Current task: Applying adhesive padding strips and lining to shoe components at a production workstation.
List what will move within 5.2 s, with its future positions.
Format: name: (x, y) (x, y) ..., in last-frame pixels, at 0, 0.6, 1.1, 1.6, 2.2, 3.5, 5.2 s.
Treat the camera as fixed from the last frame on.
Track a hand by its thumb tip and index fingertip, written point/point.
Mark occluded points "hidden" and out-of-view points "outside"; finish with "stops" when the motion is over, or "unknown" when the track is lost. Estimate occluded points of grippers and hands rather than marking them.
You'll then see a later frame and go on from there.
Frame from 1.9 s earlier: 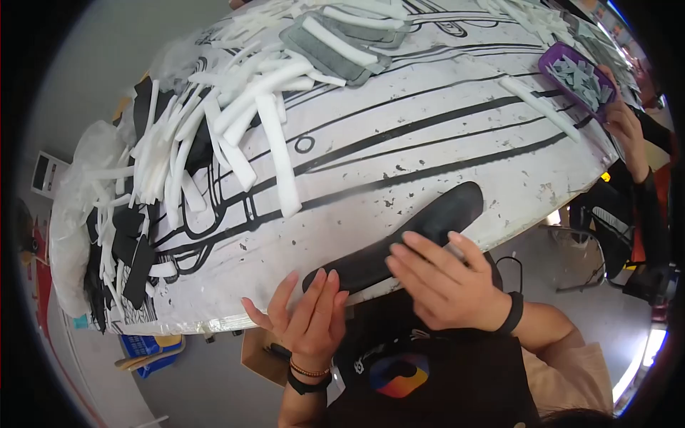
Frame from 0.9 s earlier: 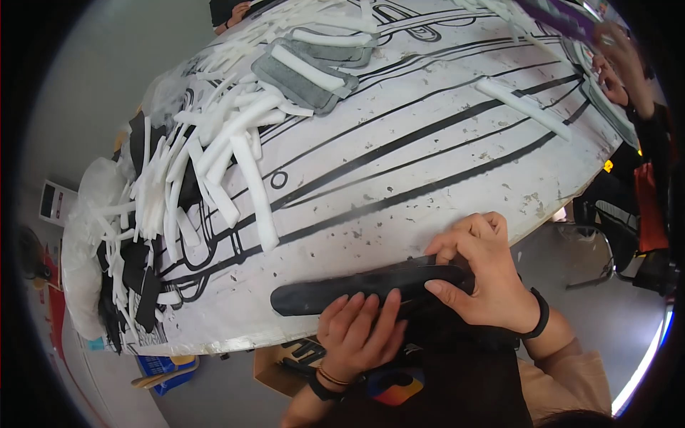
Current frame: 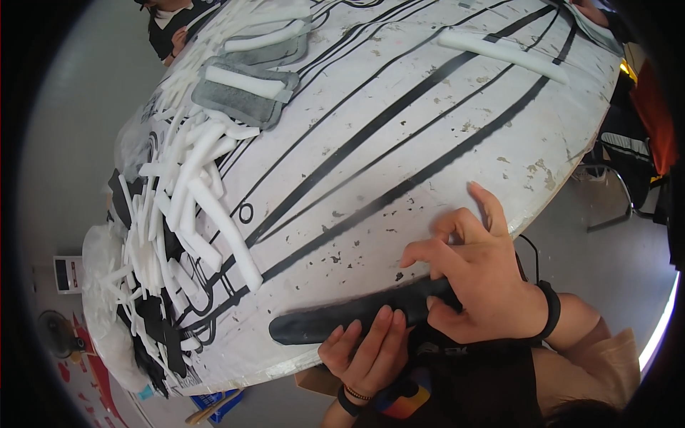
black padded shoe collar piece: (366, 312) (366, 298) (375, 284) (374, 290) (373, 282) (380, 288) (365, 292)
left hand: (405, 325)/(397, 316) (409, 290)/(397, 275) (422, 280)/(410, 247) (420, 277)/(408, 250) (422, 281)/(415, 251) (453, 264)/(430, 231) (343, 334)/(325, 312)
right hand: (441, 296)/(412, 264) (428, 244)/(393, 213) (465, 210)/(461, 172) (451, 224)/(435, 188) (460, 231)/(432, 191) (490, 210)/(489, 194) (384, 322)/(352, 296)

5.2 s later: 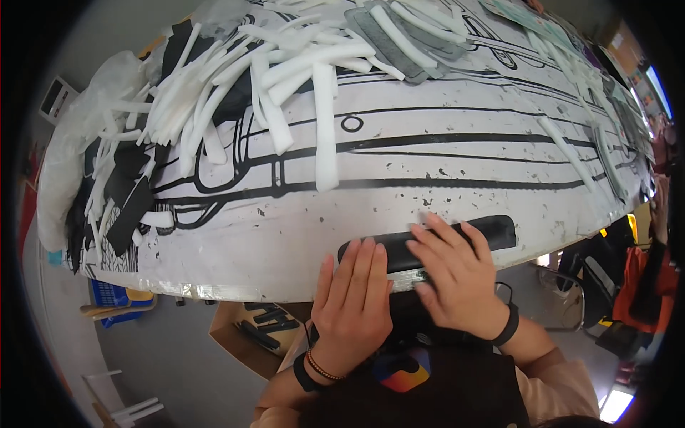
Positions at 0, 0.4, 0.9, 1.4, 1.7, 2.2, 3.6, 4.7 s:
black padded shoe collar piece: (426, 245) (430, 243) (431, 244) (433, 242) (428, 243) (400, 306) (405, 297) (433, 314)
left hand: (378, 279)/(379, 247) (358, 284)/(361, 252) (351, 297)/(339, 261) (401, 280)/(397, 244) (416, 282)/(406, 243) (357, 314)/(353, 296) (362, 283)/(369, 298) (430, 281)/(400, 301)
right hand: (419, 283)/(412, 244) (412, 290)/(406, 247) (473, 272)/(478, 232) (440, 279)/(436, 240) (450, 278)/(457, 235) (463, 304)/(461, 290) (420, 327)/(419, 307) (451, 274)/(465, 292)

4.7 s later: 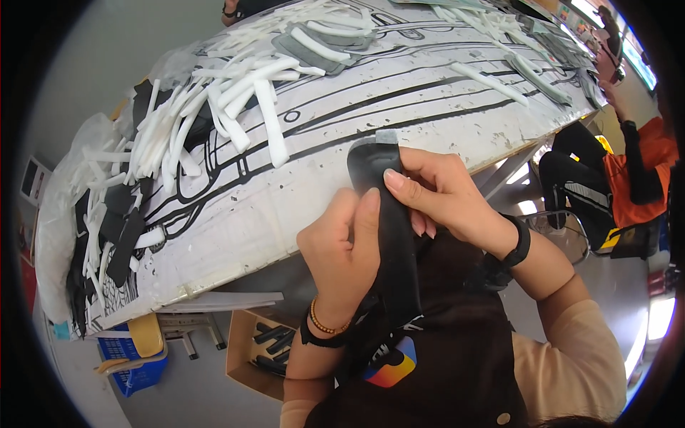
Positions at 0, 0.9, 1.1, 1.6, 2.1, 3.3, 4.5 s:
black padded shoe collar piece: (390, 225) (383, 181) (381, 187) (410, 169) (409, 200) (370, 237) (275, 359)
left hand: (371, 192)/(358, 225) (362, 224)/(363, 252) (355, 233)/(353, 257) (360, 247)/(368, 261) (310, 254)/(337, 255) (270, 276)/(293, 273) (300, 365)/(301, 364)
right hand: (384, 176)/(413, 199) (403, 114)/(387, 129) (404, 119)/(390, 139) (439, 114)/(418, 127) (470, 164)/(450, 164) (447, 188)/(434, 232) (382, 61)/(358, 42)

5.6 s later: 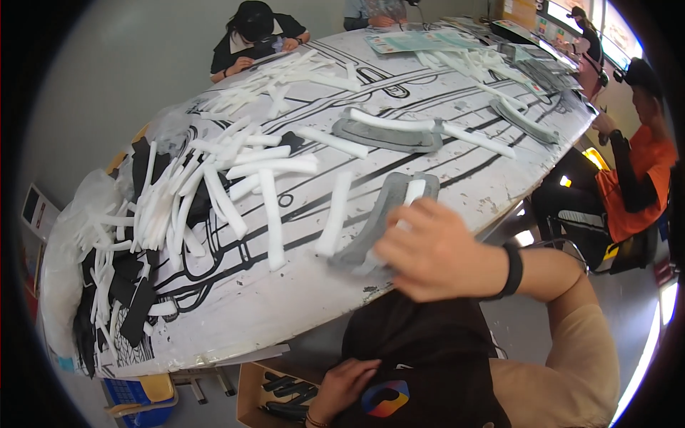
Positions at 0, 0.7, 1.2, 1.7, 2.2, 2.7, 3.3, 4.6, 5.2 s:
grey-backed black collar piece with foam: (387, 223) (367, 282) (369, 281) (383, 268) (378, 278) (366, 271) (365, 269) (365, 273) (365, 276)
white foam strip: (336, 213) (323, 230) (271, 192) (304, 211) stops
left hand: (369, 373)/(375, 364) (291, 258)/(281, 253) (261, 247)/(238, 215) (356, 319)/(359, 297) (343, 318)/(346, 307) (337, 317)/(340, 303) (343, 295)/(321, 291) (353, 337)/(354, 319) (360, 318)/(351, 298)
right hand: (401, 272)/(392, 253) (386, 328)/(372, 295) (393, 310)/(372, 289) (404, 300)/(389, 280) (403, 308)/(389, 295) (415, 284)/(402, 273) (396, 258)/(380, 243) (383, 295)/(363, 282) (379, 304)/(359, 289)

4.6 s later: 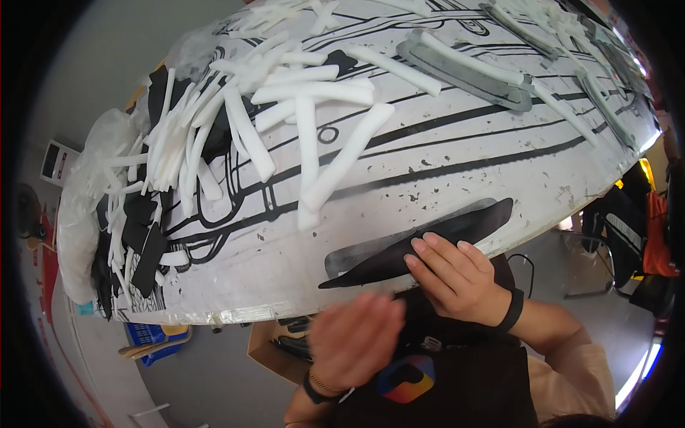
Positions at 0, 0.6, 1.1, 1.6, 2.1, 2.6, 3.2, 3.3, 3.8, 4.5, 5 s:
grey-backed black collar piece with foam: (417, 248) (415, 251) (419, 258) (419, 257) (420, 255) (424, 260) (425, 264) (424, 264) (420, 253) (427, 246) (425, 254)
left hand: (389, 326)/(395, 308) (399, 296)/(392, 270) (398, 305)/(388, 274) (404, 303)/(381, 272) (385, 293)/(381, 267) (367, 297)/(365, 283) (350, 302)/(346, 295) (348, 301)/(343, 303) (295, 293)/(298, 279) (372, 278)/(375, 257) (444, 270)/(444, 250)
right hand: (431, 274)/(411, 255) (424, 283)/(405, 262) (424, 289)/(406, 266) (426, 281)/(408, 263) (418, 284)/(403, 265) (420, 288)/(407, 267) (419, 290)/(408, 270) (419, 288)/(409, 268) (411, 278)/(398, 265) (460, 252)/(454, 235) (467, 253)/(465, 238)

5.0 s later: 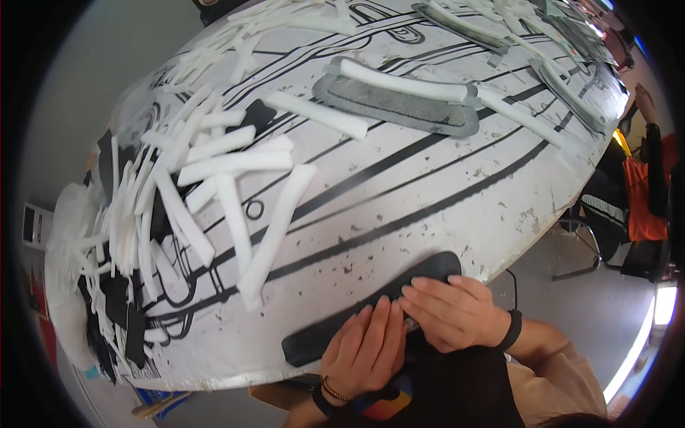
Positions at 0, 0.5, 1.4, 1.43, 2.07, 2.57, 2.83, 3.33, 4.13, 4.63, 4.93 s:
grey-backed black collar piece with foam: (375, 310) (378, 318) (376, 319) (376, 318) (373, 313) (276, 339) (264, 357) (328, 369) (370, 370) (390, 377) (383, 313)
left hand: (395, 325)/(392, 307) (396, 331)/(392, 318) (400, 331)/(395, 317) (399, 329)/(394, 315) (411, 324)/(391, 308) (273, 373)/(283, 336) (226, 377)/(261, 345) (262, 384)/(281, 341) (324, 373)/(323, 367) (355, 382)/(353, 373) (343, 371)/(347, 370)
right hand: (421, 299)/(417, 283) (415, 304)/(414, 290) (414, 306)/(416, 293) (412, 305)/(415, 293) (411, 299)/(413, 289) (419, 322)/(417, 303) (368, 363)/(367, 338) (377, 376)/(390, 362) (423, 361)/(441, 353) (450, 339)/(463, 332) (402, 356)/(420, 334)

